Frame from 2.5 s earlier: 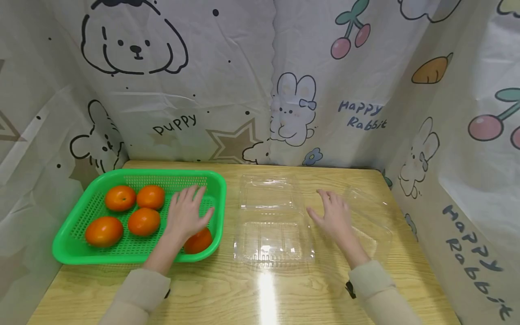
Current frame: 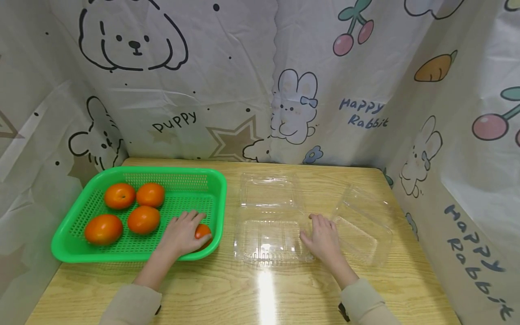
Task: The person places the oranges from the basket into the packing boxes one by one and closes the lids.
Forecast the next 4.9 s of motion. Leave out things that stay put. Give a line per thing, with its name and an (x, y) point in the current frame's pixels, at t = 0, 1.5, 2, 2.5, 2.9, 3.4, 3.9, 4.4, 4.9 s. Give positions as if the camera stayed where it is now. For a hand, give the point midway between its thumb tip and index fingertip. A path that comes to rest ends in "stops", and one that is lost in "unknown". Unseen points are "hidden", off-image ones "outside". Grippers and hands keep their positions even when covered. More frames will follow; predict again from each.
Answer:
orange: (198, 237) (198, 237) (198, 234) (199, 226) (201, 218) (207, 209) (213, 204) (223, 203) (237, 205)
left hand: (205, 222) (204, 226) (204, 223) (205, 217) (204, 211) (208, 204) (213, 200) (223, 200) (236, 202)

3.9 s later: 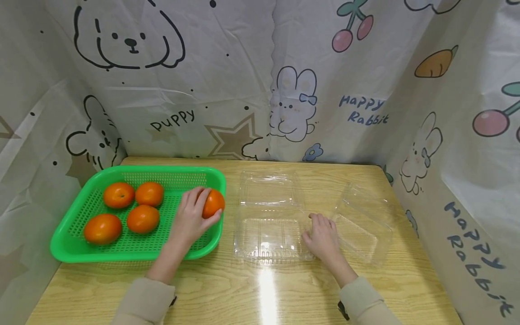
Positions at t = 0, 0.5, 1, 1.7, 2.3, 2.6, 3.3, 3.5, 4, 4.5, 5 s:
orange: (211, 203) (222, 202) (236, 204) (254, 210) (269, 217) (273, 219) (280, 222) (282, 223) (285, 222) stops
left hand: (211, 199) (222, 199) (235, 201) (253, 207) (269, 215) (274, 217) (281, 222) (283, 222) (287, 222) stops

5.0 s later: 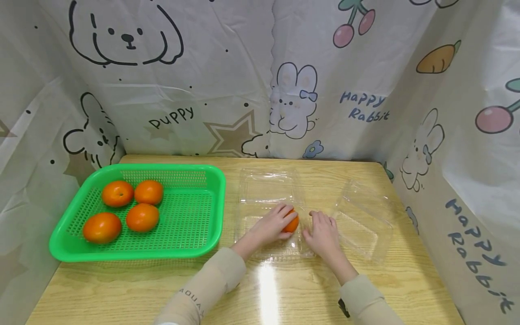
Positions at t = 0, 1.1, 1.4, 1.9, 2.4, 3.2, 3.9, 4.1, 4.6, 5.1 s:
left hand: (289, 221) (289, 221) (287, 219) (278, 209) (266, 202) (239, 194) (212, 195) (206, 195) (191, 194) (174, 195)

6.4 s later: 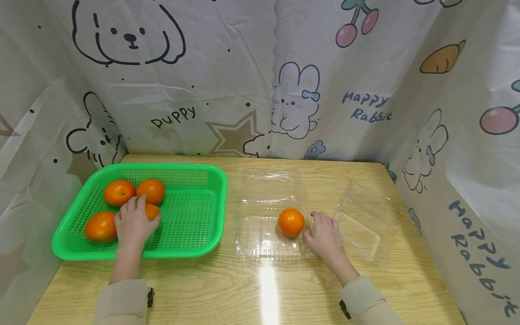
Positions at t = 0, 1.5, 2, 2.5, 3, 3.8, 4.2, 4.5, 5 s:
orange: (145, 217) (145, 216) (147, 215) (154, 210) (162, 206) (181, 199) (193, 198) (210, 198) (222, 197)
left hand: (151, 203) (152, 207) (153, 207) (159, 204) (165, 200) (183, 196) (195, 195) (210, 196) (221, 196)

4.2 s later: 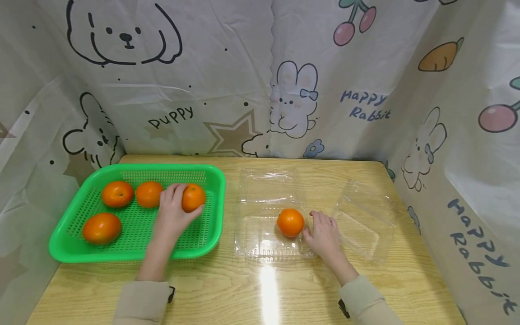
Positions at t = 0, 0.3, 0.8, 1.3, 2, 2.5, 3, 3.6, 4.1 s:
orange: (191, 199) (208, 199) (220, 197) (230, 201) (246, 210) (251, 216) (257, 223) (262, 229) (266, 233)
left hand: (193, 195) (208, 197) (220, 196) (230, 201) (244, 210) (250, 215) (256, 222) (261, 227) (266, 230)

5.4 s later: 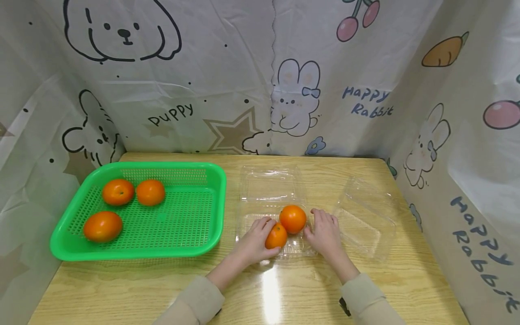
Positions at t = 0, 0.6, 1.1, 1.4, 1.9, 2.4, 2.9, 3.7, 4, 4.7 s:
left hand: (273, 233) (273, 234) (271, 236) (270, 236) (269, 235) (271, 232) (264, 224) (236, 210) (226, 206) (199, 201)

